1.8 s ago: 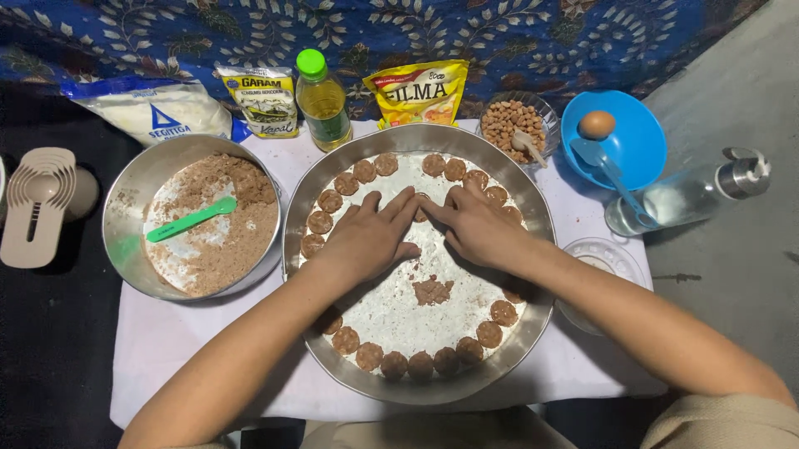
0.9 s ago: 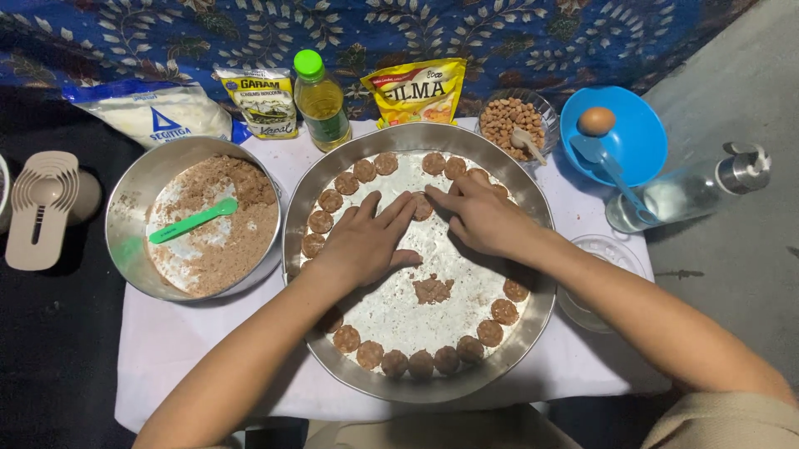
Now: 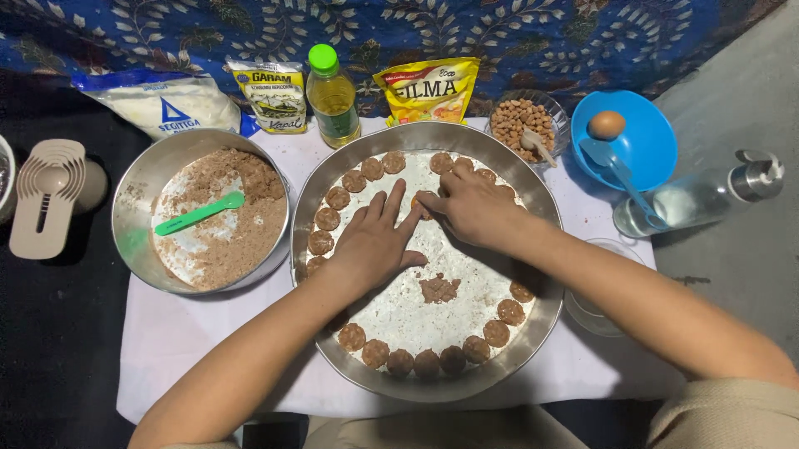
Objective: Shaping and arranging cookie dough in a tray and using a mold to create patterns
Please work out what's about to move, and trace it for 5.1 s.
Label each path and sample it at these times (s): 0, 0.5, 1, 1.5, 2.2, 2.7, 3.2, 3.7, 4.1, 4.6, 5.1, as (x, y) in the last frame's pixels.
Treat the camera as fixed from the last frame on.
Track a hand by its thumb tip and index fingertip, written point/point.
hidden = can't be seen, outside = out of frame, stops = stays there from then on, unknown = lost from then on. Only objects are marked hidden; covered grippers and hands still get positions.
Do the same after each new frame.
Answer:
left hand: (425, 261)/(415, 212) (425, 259)/(416, 210) (420, 256)/(417, 211) (421, 257)/(419, 210) (446, 262)/(436, 203) (436, 230)/(434, 188) (387, 262)/(401, 210) (201, 201)/(174, 174) (188, 200)/(179, 177) (195, 202)/(196, 182) (192, 202)/(193, 184)
right hand: (443, 213)/(423, 201) (453, 228)/(424, 198) (452, 235)/(434, 218) (455, 224)/(429, 205) (465, 250)/(452, 237) (471, 285)/(468, 279) (432, 255)/(418, 238) (254, 223)/(257, 222) (256, 224)/(258, 226) (239, 213)/(235, 215) (235, 220)/(234, 218)

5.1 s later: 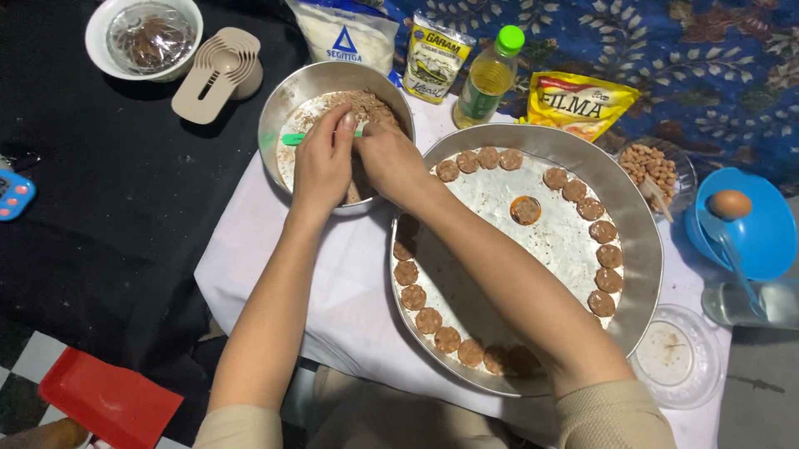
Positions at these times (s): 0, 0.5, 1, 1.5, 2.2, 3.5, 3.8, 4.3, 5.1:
left hand: (350, 117)/(351, 105) (458, 132)/(469, 107) (523, 217)/(525, 204) (512, 209)/(526, 192) (511, 209)/(524, 196) (505, 197)/(525, 192) (506, 198)/(530, 183) (515, 199)/(519, 198) (512, 201)/(515, 199)
right hand: (358, 153)/(355, 152) (524, 162)/(529, 160) (558, 193)/(559, 189) (556, 192)/(551, 186) (553, 195)/(550, 187) (546, 201)/(543, 195) (546, 193)/(540, 186) (548, 205)/(543, 196) (545, 207)/(540, 202)

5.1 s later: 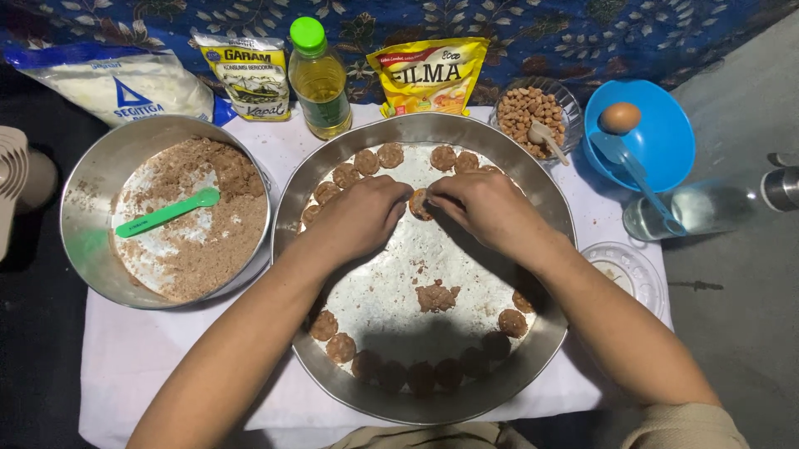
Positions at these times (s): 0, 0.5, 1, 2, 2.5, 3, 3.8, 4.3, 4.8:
left hand: (401, 207)/(406, 200) (402, 208)/(407, 198) (390, 228)/(396, 217) (426, 224)/(423, 192) (424, 226)/(422, 184) (423, 228)/(421, 186) (422, 226)/(423, 189) (407, 262)/(419, 212) (425, 270)/(423, 210)
right hand: (436, 202)/(429, 198) (451, 195)/(431, 188) (443, 205)/(428, 197) (454, 215)/(441, 202) (448, 219)/(428, 203) (451, 223)/(426, 208) (462, 238)/(437, 203) (466, 237)/(438, 210) (455, 228)/(430, 197)

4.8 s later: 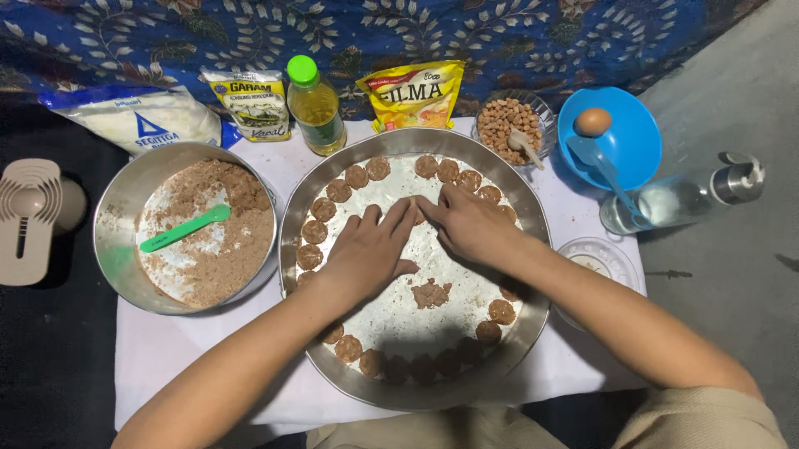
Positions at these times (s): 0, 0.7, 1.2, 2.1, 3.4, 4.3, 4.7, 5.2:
right hand: (442, 229)/(419, 202) (444, 233)/(419, 207) (447, 237)/(420, 207) (448, 240)/(421, 214) (438, 229)/(414, 206) (455, 247)/(426, 217) (452, 244)/(427, 223) (449, 242)/(422, 223)

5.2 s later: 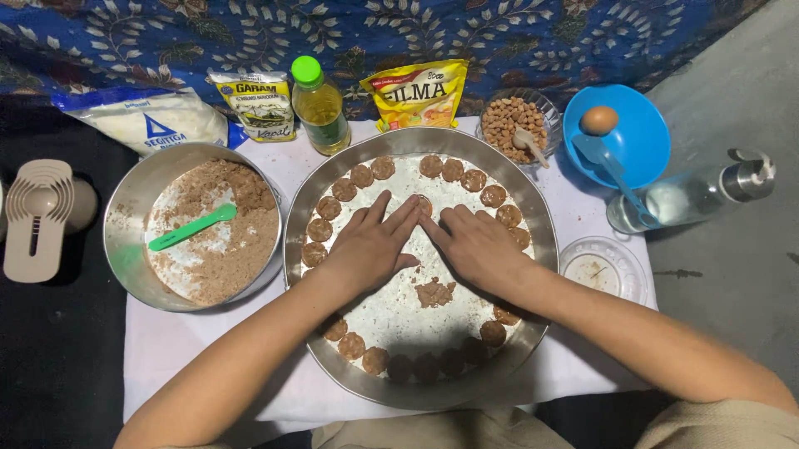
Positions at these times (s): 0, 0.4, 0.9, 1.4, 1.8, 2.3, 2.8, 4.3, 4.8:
left hand: (417, 262)/(416, 212) (418, 263)/(416, 212) (401, 253)/(406, 209) (423, 272)/(415, 213) (422, 273)/(413, 215) (392, 205)/(393, 192) (411, 224)/(408, 200) (411, 224)/(406, 198) (413, 226)/(412, 188)
right hand: (452, 240)/(425, 222) (451, 245)/(426, 223) (441, 240)/(416, 225) (452, 238)/(427, 203) (447, 229)/(424, 196) (459, 229)/(439, 200) (443, 217)/(429, 197) (425, 223)/(423, 190) (428, 228)/(415, 207)

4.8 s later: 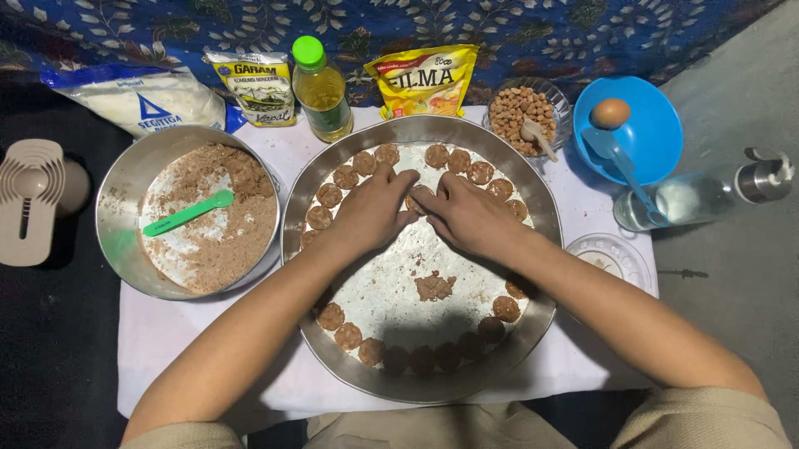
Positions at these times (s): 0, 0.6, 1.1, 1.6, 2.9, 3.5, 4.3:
right hand: (430, 221)/(417, 199) (440, 226)/(431, 208) (447, 235)/(428, 223) (440, 226)/(431, 204) (431, 225)/(423, 207) (435, 222)/(440, 190) (434, 216)/(437, 192)

